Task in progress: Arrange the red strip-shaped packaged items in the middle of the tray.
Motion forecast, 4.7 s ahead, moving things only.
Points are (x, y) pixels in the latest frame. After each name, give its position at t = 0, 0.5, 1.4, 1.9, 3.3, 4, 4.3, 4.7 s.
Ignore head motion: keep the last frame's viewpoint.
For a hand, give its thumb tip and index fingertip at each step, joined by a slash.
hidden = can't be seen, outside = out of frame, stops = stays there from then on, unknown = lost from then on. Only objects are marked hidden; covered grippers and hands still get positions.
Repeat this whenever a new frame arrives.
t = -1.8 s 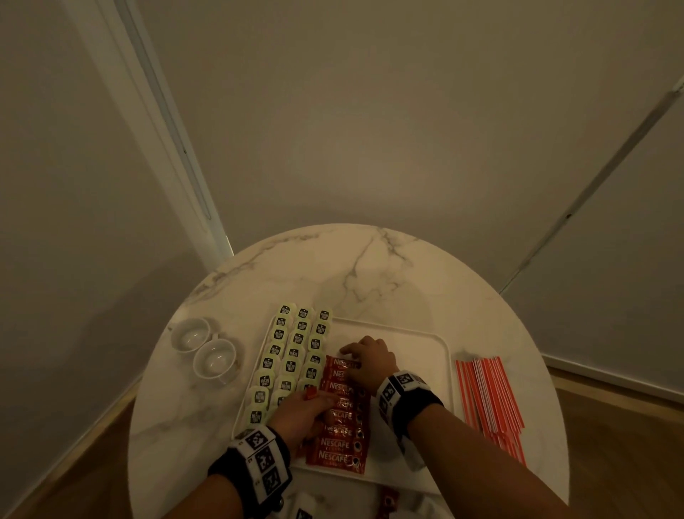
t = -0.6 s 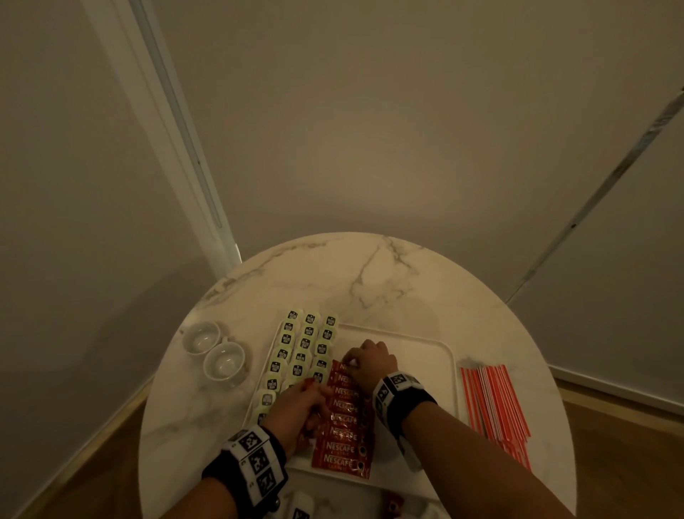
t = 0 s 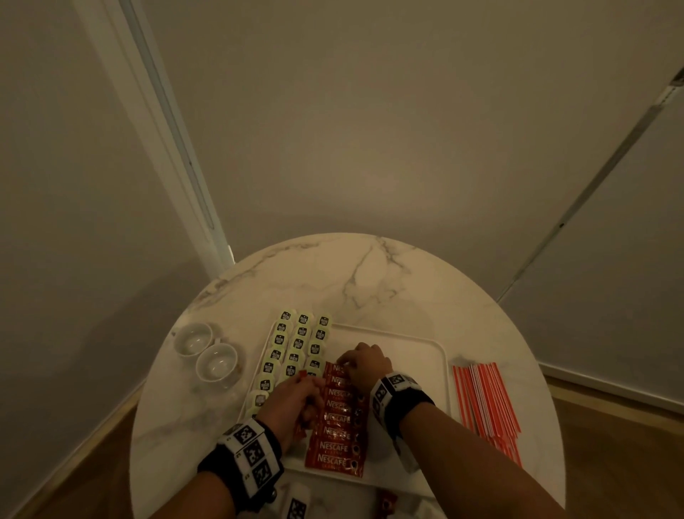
red Nescafe sachet: (306, 378) (315, 371) (347, 360) (334, 348) (343, 341) (343, 358) (342, 360) (347, 363)
left hand: (314, 389)/(325, 388) (307, 336)/(329, 336) (321, 348)/(326, 351) (340, 349)/(339, 344) (320, 327)/(325, 342) (297, 349)/(309, 346) (297, 354)/(310, 350) (311, 367)/(321, 363)
right hand: (345, 361)/(338, 360) (334, 340)/(329, 346) (374, 336)/(364, 334) (357, 346)/(347, 344) (350, 338)/(343, 336) (356, 356)/(346, 356) (356, 358)/(344, 358) (359, 347)/(351, 344)

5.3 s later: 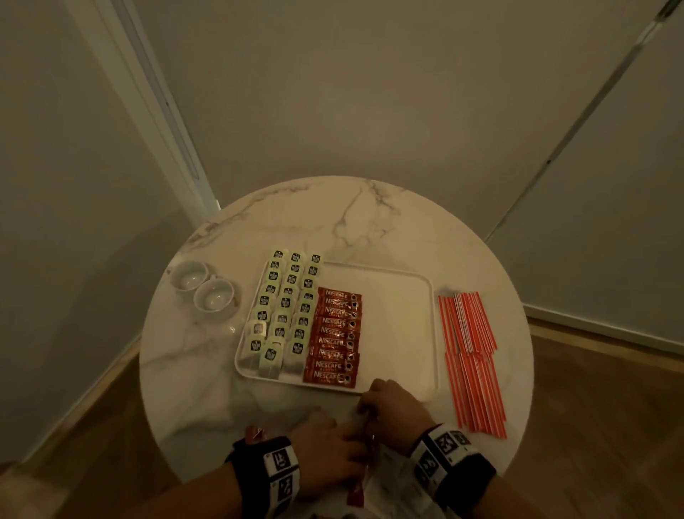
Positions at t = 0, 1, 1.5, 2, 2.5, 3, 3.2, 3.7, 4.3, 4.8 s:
bunch of red Nescafe sachets: (254, 434) (254, 434) (251, 420) (270, 409) (282, 328) (313, 301) (321, 298) (312, 296) (314, 304) (316, 314)
left hand: (323, 499)/(347, 489) (338, 478)/(335, 460) (252, 412)/(243, 420) (278, 411)/(278, 416) (296, 330)/(287, 334) (311, 303)/(306, 302) (340, 283)/(339, 298) (327, 270)/(339, 270) (328, 285)/(327, 298) (343, 323)/(342, 328)
right hand: (366, 414)/(355, 404) (355, 462)/(358, 442) (331, 497)/(340, 491) (324, 413)/(315, 412) (323, 370)/(319, 370) (340, 316)/(341, 322) (338, 316)/(333, 317) (345, 303)/(341, 318) (330, 324)/(331, 337) (364, 286)/(366, 295)

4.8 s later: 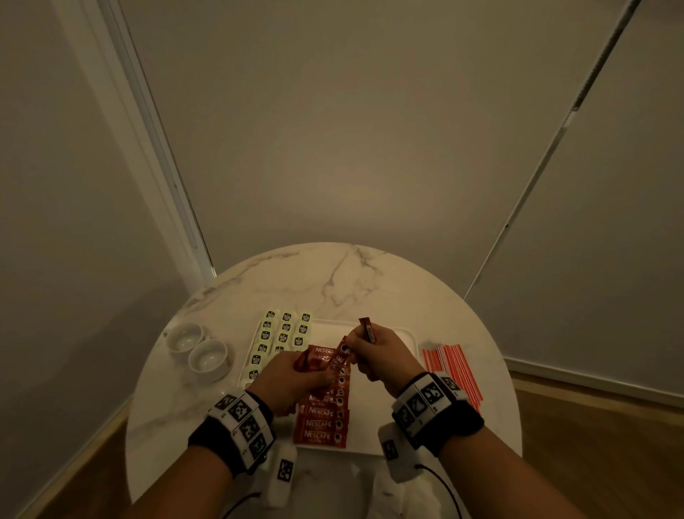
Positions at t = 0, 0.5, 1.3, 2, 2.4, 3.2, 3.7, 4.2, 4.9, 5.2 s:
bunch of red Nescafe sachets: (306, 366) (304, 335) (270, 342) (273, 327) (274, 319) (267, 327) (257, 336) (258, 338) (294, 338) (307, 340)
red Nescafe sachet: (339, 357) (326, 338) stops
red Nescafe sachet: hidden hidden hidden hidden (313, 323) (331, 312) (324, 330) stops
red Nescafe sachet: hidden hidden hidden hidden hidden hidden hidden hidden (305, 336) (319, 342)
left hand: (330, 374)/(330, 378) (324, 340)/(324, 337) (286, 339)/(289, 335) (299, 325)/(297, 324) (302, 320)/(304, 319) (290, 320)/(292, 321) (280, 330)/(284, 327) (282, 332)/(286, 328) (306, 322)/(321, 321) (325, 332)/(335, 332)
right hand: (349, 338)/(350, 346) (330, 338)/(327, 338) (332, 337)/(328, 339) (317, 323)/(315, 326) (322, 325)/(313, 317) (340, 313)/(337, 310) (334, 329)/(330, 328) (331, 329)/(327, 330) (311, 309)/(305, 305) (325, 326)/(323, 321)

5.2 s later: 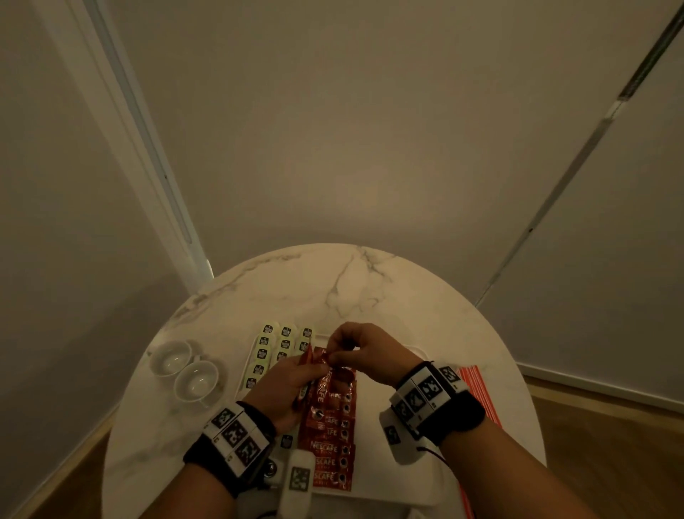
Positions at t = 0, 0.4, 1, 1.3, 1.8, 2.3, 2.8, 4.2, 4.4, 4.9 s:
bunch of red Nescafe sachets: (309, 377) (315, 390) (313, 402) (302, 400) (298, 395) (296, 394) (294, 394) (293, 393) (290, 394) (279, 398)
red Nescafe sachet: (323, 380) (342, 360) (337, 345) (337, 336) (325, 340) (326, 341) (323, 345) (336, 344) stops
left hand: (331, 368)/(343, 369) (343, 382)/(345, 397) (338, 396)/(335, 421) (323, 405)/(325, 416) (314, 399)/(313, 415) (312, 396)/(311, 413) (311, 397)/(312, 416) (307, 397)/(316, 403) (306, 397)/(313, 405) (293, 401)/(306, 402)
right hand: (331, 359)/(328, 354) (349, 342)/(349, 343) (340, 355)/(342, 350) (348, 337)/(342, 338) (337, 334)/(332, 337) (338, 334)/(335, 338) (330, 345)/(328, 341) (314, 393)/(327, 355) (316, 382)/(335, 347) (325, 419)/(354, 383)

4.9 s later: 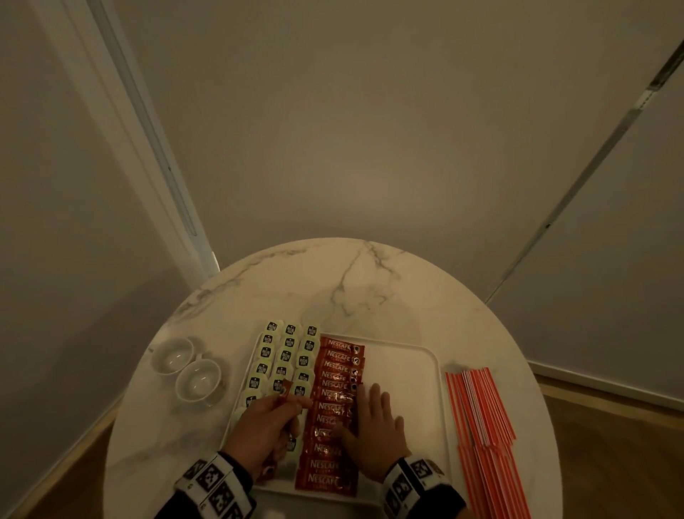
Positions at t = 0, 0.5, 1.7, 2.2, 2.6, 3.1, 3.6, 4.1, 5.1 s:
bunch of red Nescafe sachets: (282, 401) (278, 406) (338, 467) (332, 438) (323, 416) (308, 445) (319, 435) (276, 486) (258, 484)
red Nescafe sachet: hidden hidden hidden hidden hidden (335, 407) (351, 387) (330, 437) (334, 431)
left hand: (296, 404)/(310, 406) (289, 411)/(304, 414) (350, 491)/(357, 493) (322, 441)/(320, 457) (316, 406)/(326, 436) (338, 438)/(330, 465) (336, 433)/(335, 444) (311, 429)/(312, 433) (290, 420)/(298, 422)
right hand: (330, 422)/(360, 385) (316, 434)/(335, 382) (340, 477)/(345, 478) (342, 419)/(346, 432) (345, 413)/(350, 417) (342, 401)/(341, 393) (338, 405)/(332, 403) (337, 462)/(328, 448) (358, 439)/(355, 432)

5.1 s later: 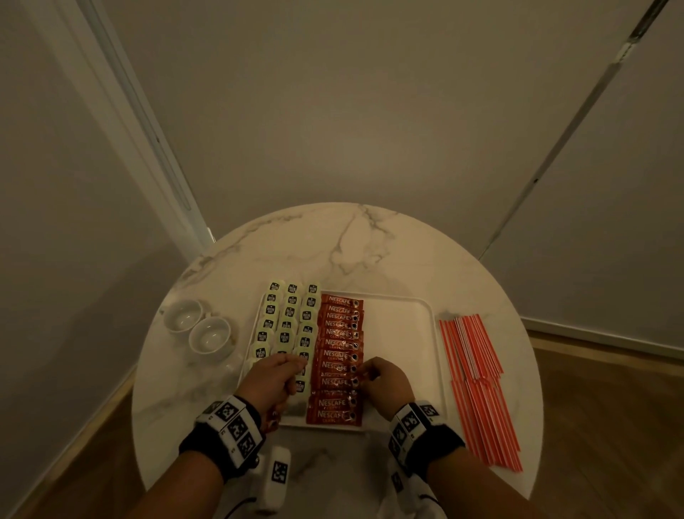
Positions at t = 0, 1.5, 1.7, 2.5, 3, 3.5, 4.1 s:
bunch of red Nescafe sachets: (274, 417) (337, 366) (337, 373) (334, 395) (338, 390) stops
left hand: (298, 363)/(306, 364) (329, 369)/(330, 365) (311, 377)/(313, 371) (305, 385)/(309, 388) (315, 389)/(323, 391) (334, 401)/(342, 399) (333, 400)/(340, 396)
right hand: (361, 379)/(358, 373) (350, 371)/(349, 366) (364, 382)/(359, 376) (354, 403)/(363, 396) (366, 331)/(370, 319) (362, 322)/(363, 314) (358, 316)/(359, 310)

